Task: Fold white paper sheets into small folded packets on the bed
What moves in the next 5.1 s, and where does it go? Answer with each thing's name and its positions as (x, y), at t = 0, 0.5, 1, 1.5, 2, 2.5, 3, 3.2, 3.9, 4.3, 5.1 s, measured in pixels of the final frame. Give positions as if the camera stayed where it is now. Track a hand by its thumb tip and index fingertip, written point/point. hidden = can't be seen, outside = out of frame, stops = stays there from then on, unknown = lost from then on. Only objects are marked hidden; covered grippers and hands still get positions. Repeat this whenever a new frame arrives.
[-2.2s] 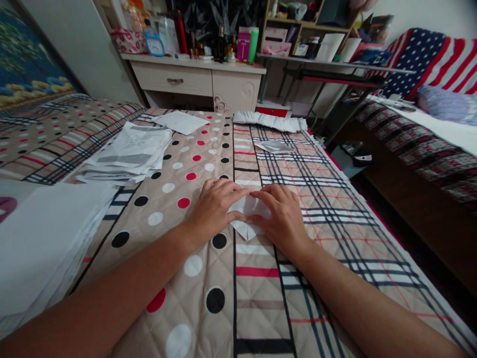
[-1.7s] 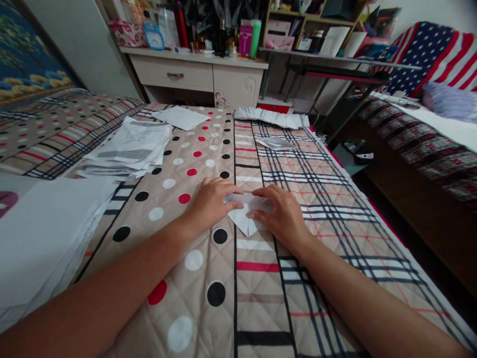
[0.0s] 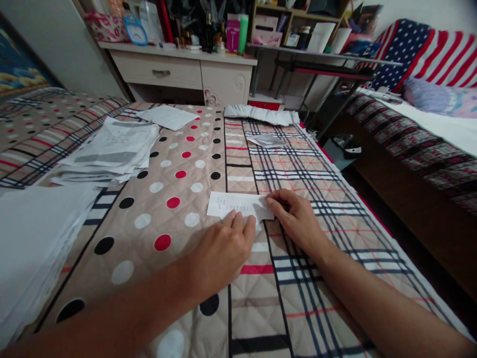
folded white paper sheet: (241, 208) (240, 208) (237, 173) (236, 198) (241, 210) (239, 218) (239, 219) (239, 220) (240, 220) (237, 205) (239, 203)
left hand: (241, 239)/(250, 226) (234, 229)/(248, 223) (228, 186)/(224, 178) (218, 182)/(212, 174) (228, 208)/(231, 188) (219, 202)/(225, 208) (213, 206)/(222, 218) (209, 210)/(219, 221) (234, 215)/(229, 202) (233, 194)/(227, 196) (226, 184)/(222, 185)
right hand: (269, 200)/(266, 201) (274, 193)/(272, 189) (250, 191)/(250, 186) (246, 208)/(248, 200) (255, 210)/(259, 201) (255, 204)/(249, 209) (256, 208)/(250, 215) (258, 213)/(252, 218) (247, 217)/(255, 209) (248, 200)/(254, 202) (253, 194)/(257, 205)

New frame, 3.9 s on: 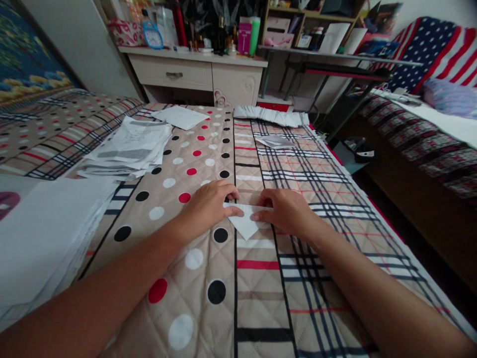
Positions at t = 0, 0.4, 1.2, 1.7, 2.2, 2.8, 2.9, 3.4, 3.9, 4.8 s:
folded white paper sheet: (247, 218) (245, 203) (247, 201) (244, 199) (238, 189) (230, 196) (229, 196) (243, 232) (232, 206) (251, 190)
left hand: (241, 213)/(237, 200) (242, 192)/(236, 194) (236, 182)/(231, 182) (225, 181)/(226, 184) (233, 175)/(229, 179) (232, 176)/(225, 180) (224, 167)/(219, 179) (245, 184)/(237, 199) (235, 175)/(228, 188) (251, 190)/(243, 203)
right hand: (254, 215)/(262, 208) (256, 199)/(262, 201) (261, 193)/(265, 204) (263, 196)/(262, 202) (256, 194)/(254, 197) (248, 201)/(251, 208) (249, 203)/(251, 209) (242, 206)/(251, 221) (242, 209)/(253, 222) (258, 200)/(266, 208)

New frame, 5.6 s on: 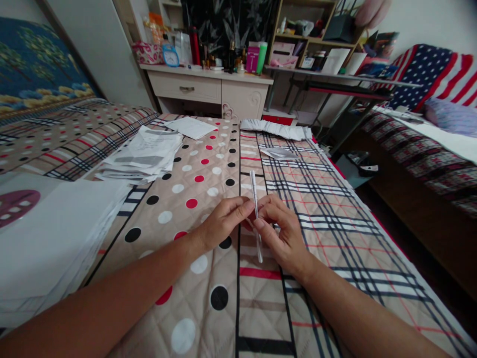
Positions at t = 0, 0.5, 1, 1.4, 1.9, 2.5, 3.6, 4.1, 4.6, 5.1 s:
folded white paper sheet: (256, 211) (257, 212) (257, 209) (259, 207) (260, 209) (255, 203) (239, 186) (252, 206) (251, 206) (238, 190)
left hand: (256, 203)/(253, 221) (262, 215)/(255, 223) (249, 208)/(251, 195) (247, 218)/(253, 216) (240, 216)/(244, 218) (250, 215)/(246, 220) (250, 195)/(249, 190) (256, 216)/(255, 219) (257, 224)/(256, 225) (250, 193)/(249, 195)
right hand: (257, 220)/(262, 231) (258, 222)/(256, 231) (267, 216)/(270, 221) (266, 216)/(271, 222) (267, 207)/(273, 215) (267, 198)/(260, 209) (257, 209)/(262, 192) (264, 214)/(261, 197) (266, 207)/(269, 208) (252, 210)/(258, 187)

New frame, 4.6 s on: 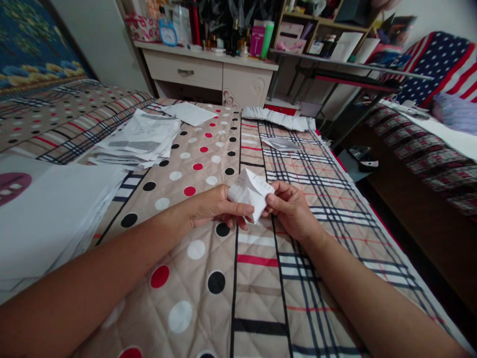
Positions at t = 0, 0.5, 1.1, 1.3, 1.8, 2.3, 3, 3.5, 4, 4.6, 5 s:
folded white paper sheet: (250, 195) (237, 178) (238, 180) (238, 180) (244, 181) (253, 182) (253, 194) (252, 204) (252, 196) (259, 198) (256, 201)
left hand: (257, 212)/(255, 214) (250, 181)/(249, 184) (256, 198)/(249, 199) (256, 197)/(249, 201) (258, 200)/(253, 201) (257, 203)/(245, 170) (257, 202)/(252, 180) (253, 187)/(255, 187) (250, 195)/(253, 188) (252, 204)/(253, 204) (253, 199)/(252, 183)
right hand: (266, 196)/(269, 197) (251, 198)/(259, 176) (257, 195)/(255, 207) (256, 196)/(255, 208) (256, 194)/(257, 211) (256, 197)/(255, 206) (260, 197)/(260, 196) (260, 196)/(261, 204) (261, 197)/(264, 201) (271, 202)/(264, 202) (270, 204)/(264, 204)

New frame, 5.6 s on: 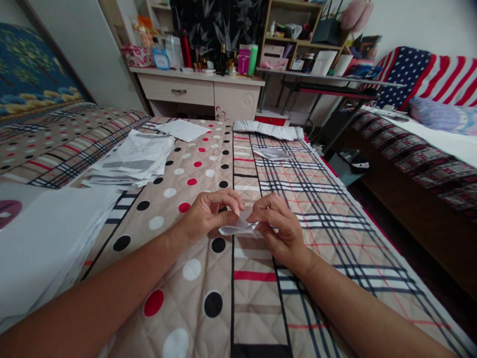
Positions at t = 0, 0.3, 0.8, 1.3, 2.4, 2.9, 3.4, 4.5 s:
folded white paper sheet: (241, 223) (235, 228) (247, 222) (251, 221) (252, 226) (252, 228) (254, 219) (231, 203)
left hand: (244, 217)/(238, 218) (248, 219)/(242, 219) (242, 199)/(244, 201) (242, 216)/(248, 201) (250, 213)/(255, 212) (255, 216)/(252, 214) (249, 211)/(249, 203) (234, 195)/(230, 200)
right hand: (259, 221)/(247, 224) (255, 226)/(246, 230) (255, 211)/(259, 219) (256, 207)/(261, 215) (254, 204)/(256, 216) (257, 202)/(259, 218) (264, 197)/(263, 209) (237, 199)/(239, 202)

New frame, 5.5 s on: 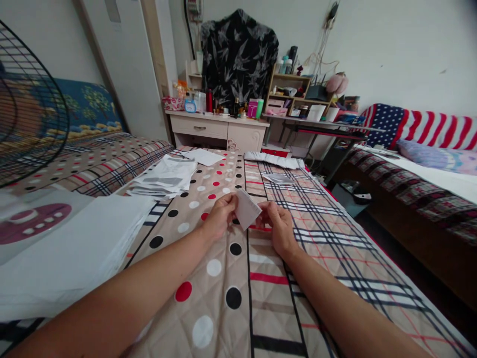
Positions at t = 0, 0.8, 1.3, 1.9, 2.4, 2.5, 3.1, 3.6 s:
right hand: (264, 203)/(253, 210) (258, 207)/(264, 209) (259, 207)/(254, 207) (257, 204)/(251, 209) (257, 205)/(251, 214) (258, 205)/(251, 215) (256, 208)/(254, 194) (264, 204)/(260, 199)

